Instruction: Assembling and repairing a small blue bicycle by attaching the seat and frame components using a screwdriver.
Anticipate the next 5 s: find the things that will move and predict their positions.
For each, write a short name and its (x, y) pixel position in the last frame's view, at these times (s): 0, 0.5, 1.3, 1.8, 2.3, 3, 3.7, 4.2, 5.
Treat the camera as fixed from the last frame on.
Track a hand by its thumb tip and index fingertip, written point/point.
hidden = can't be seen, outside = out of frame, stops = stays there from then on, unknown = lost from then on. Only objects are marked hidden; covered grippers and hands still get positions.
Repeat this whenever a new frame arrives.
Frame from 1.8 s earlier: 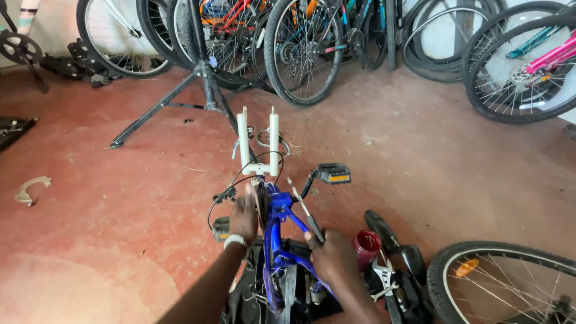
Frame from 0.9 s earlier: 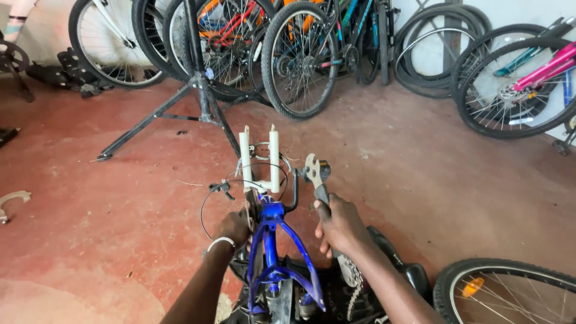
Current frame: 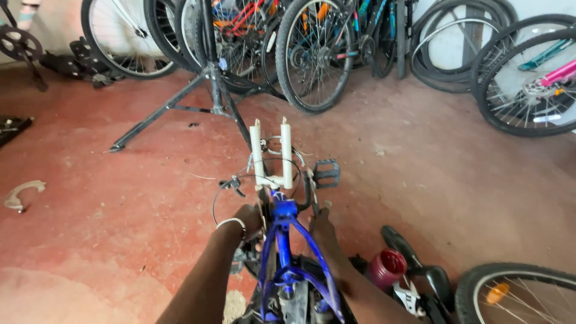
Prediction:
small blue bicycle frame with white fork: (284, 213) (295, 214) (305, 209) (309, 209) (309, 210) (312, 210) (306, 214) (306, 211) (312, 211)
flat pedal wrench with black handle: (315, 205) (321, 201) (341, 201) (364, 201) (353, 199) (355, 194) (337, 196) (334, 187) (345, 185)
left hand: (265, 214)/(261, 222) (279, 203)/(277, 220) (279, 200)/(279, 221) (282, 200)/(280, 217) (281, 200)/(279, 217) (284, 201)/(283, 217) (281, 203)/(279, 216) (283, 201)/(280, 215) (289, 214)/(287, 222)
right hand: (312, 213)/(317, 212) (315, 216)/(319, 216) (332, 207)/(337, 212) (353, 203)/(354, 210) (344, 198)/(353, 198) (349, 192)/(354, 199) (322, 190)/(326, 201) (313, 190)/(322, 204) (334, 183)/(330, 194)

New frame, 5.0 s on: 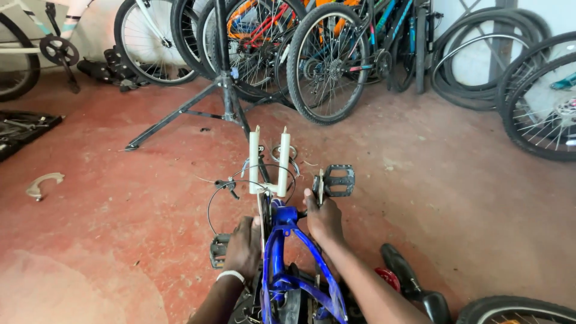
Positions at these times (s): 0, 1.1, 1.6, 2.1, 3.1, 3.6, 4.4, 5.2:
small blue bicycle frame with white fork: (284, 220) (289, 216) (290, 219) (288, 221) (291, 222) (294, 220) (299, 225) (286, 223)
flat pedal wrench with black handle: (320, 195) (322, 209) (317, 210) (314, 203) (317, 206) (324, 202) (349, 216) (344, 161)
left hand: (258, 221)/(259, 230) (263, 202)/(269, 221) (269, 217)/(272, 228) (267, 210)/(266, 228) (259, 204)/(257, 218) (262, 207)/(265, 219) (273, 204)/(274, 225) (257, 206)/(262, 229)
right hand: (308, 192)/(307, 204) (312, 215)/(310, 216) (308, 212)/(308, 222) (316, 205)/(312, 215) (320, 209)/(303, 228) (319, 210)/(316, 217) (343, 212)/(340, 223) (347, 182)/(360, 177)

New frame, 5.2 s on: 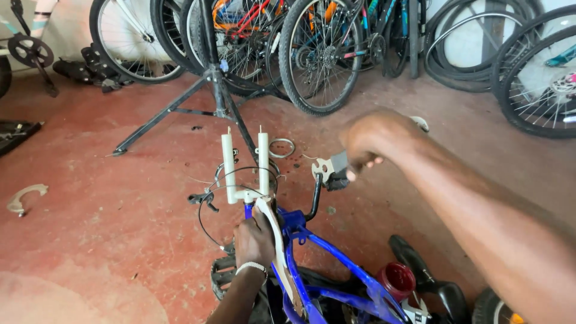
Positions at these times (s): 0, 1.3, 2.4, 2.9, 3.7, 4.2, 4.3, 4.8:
small blue bicycle frame with white fork: (290, 227) (261, 234) (253, 245) (261, 240) (262, 243) stops
black pedal with orange reflectors: (337, 181) (318, 184) (302, 182) (317, 182) (315, 184) (319, 197) (313, 196) (306, 195)
left hand: (256, 210)/(264, 235) (286, 189)/(286, 174) (275, 176)/(278, 187) (294, 194)/(292, 179) (292, 183)/(300, 178) (276, 170)/(282, 178) (281, 169)/(286, 184) (297, 220)/(302, 206)
right hand: (357, 179)/(372, 173) (314, 176)/(319, 183) (303, 180)/(314, 164) (320, 169)/(322, 164) (325, 168)/(325, 170) (304, 178)/(304, 164) (290, 211)/(297, 190) (299, 206)/(302, 194)

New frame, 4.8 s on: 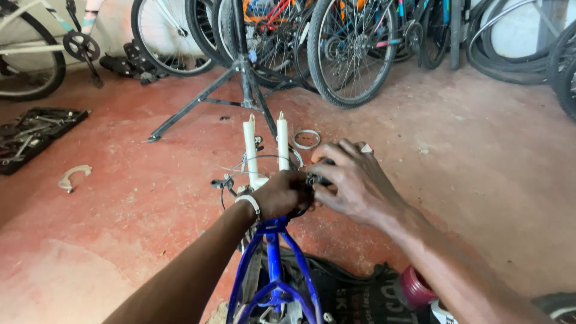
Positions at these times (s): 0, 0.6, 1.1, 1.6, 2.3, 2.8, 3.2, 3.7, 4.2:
black pedal with orange reflectors: (322, 176) (342, 175) (335, 170) (336, 172) (338, 174) (338, 173) (341, 171) stops
left hand: (312, 204)/(319, 192) (327, 193)/(318, 181) (322, 189)/(322, 172) (323, 187)/(324, 173) (317, 189)/(320, 176) (322, 190)/(318, 175) stops
right hand: (314, 190)/(319, 178) (335, 188)/(334, 169) (328, 173)/(331, 169) (329, 180)/(328, 165) (329, 183)/(330, 170) (327, 184)/(330, 168) (327, 183)/(325, 167) (336, 187)/(333, 172) (333, 183)/(333, 170)

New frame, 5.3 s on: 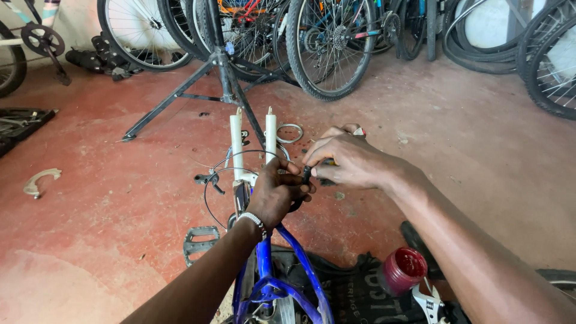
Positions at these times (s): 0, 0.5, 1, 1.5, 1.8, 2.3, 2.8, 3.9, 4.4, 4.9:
black pedal with orange reflectors: (326, 169) (326, 168) (326, 168) (324, 167) (328, 169) (326, 169) (325, 171) (332, 181) (330, 177) (328, 175)
right hand: (314, 172)/(311, 173) (307, 176)/(310, 169) (316, 183)/(315, 166) (314, 180)/(315, 170) (311, 173)/(313, 173) (313, 183)/(311, 167) (319, 184)/(318, 166) (324, 175)/(330, 183) (321, 180)/(322, 177) (323, 180)/(318, 178)

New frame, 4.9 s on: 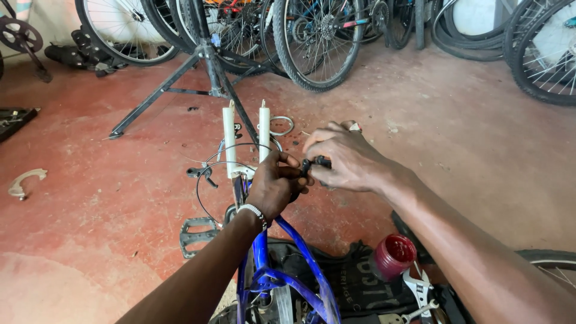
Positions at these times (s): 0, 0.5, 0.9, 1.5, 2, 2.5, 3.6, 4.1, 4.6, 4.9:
small blue bicycle frame with white fork: (262, 221) (263, 221) (264, 220) (264, 221) (264, 222) (264, 221) (276, 223) (269, 223) (268, 226) (273, 228)
black pedal with orange reflectors: (322, 164) (322, 161) (322, 164) (326, 160) (322, 164) (327, 164) (351, 178) (338, 175) (343, 209) (338, 280)
left hand: (303, 180)/(297, 167) (303, 177)/(297, 164) (304, 178)/(299, 165) (306, 177)/(301, 166) (305, 178)/(300, 166) (306, 179)/(301, 165) (328, 180)/(326, 174) (324, 170)/(313, 174) (319, 171)/(318, 170) (326, 169)/(326, 192)
right hand: (318, 168)/(312, 167) (313, 170)/(311, 163) (312, 173)/(318, 161) (313, 174)/(313, 163) (313, 172)/(316, 166) (317, 174)/(317, 170) (346, 163)/(348, 169) (334, 149)/(340, 160) (332, 192)/(335, 191) (323, 264)/(324, 261)

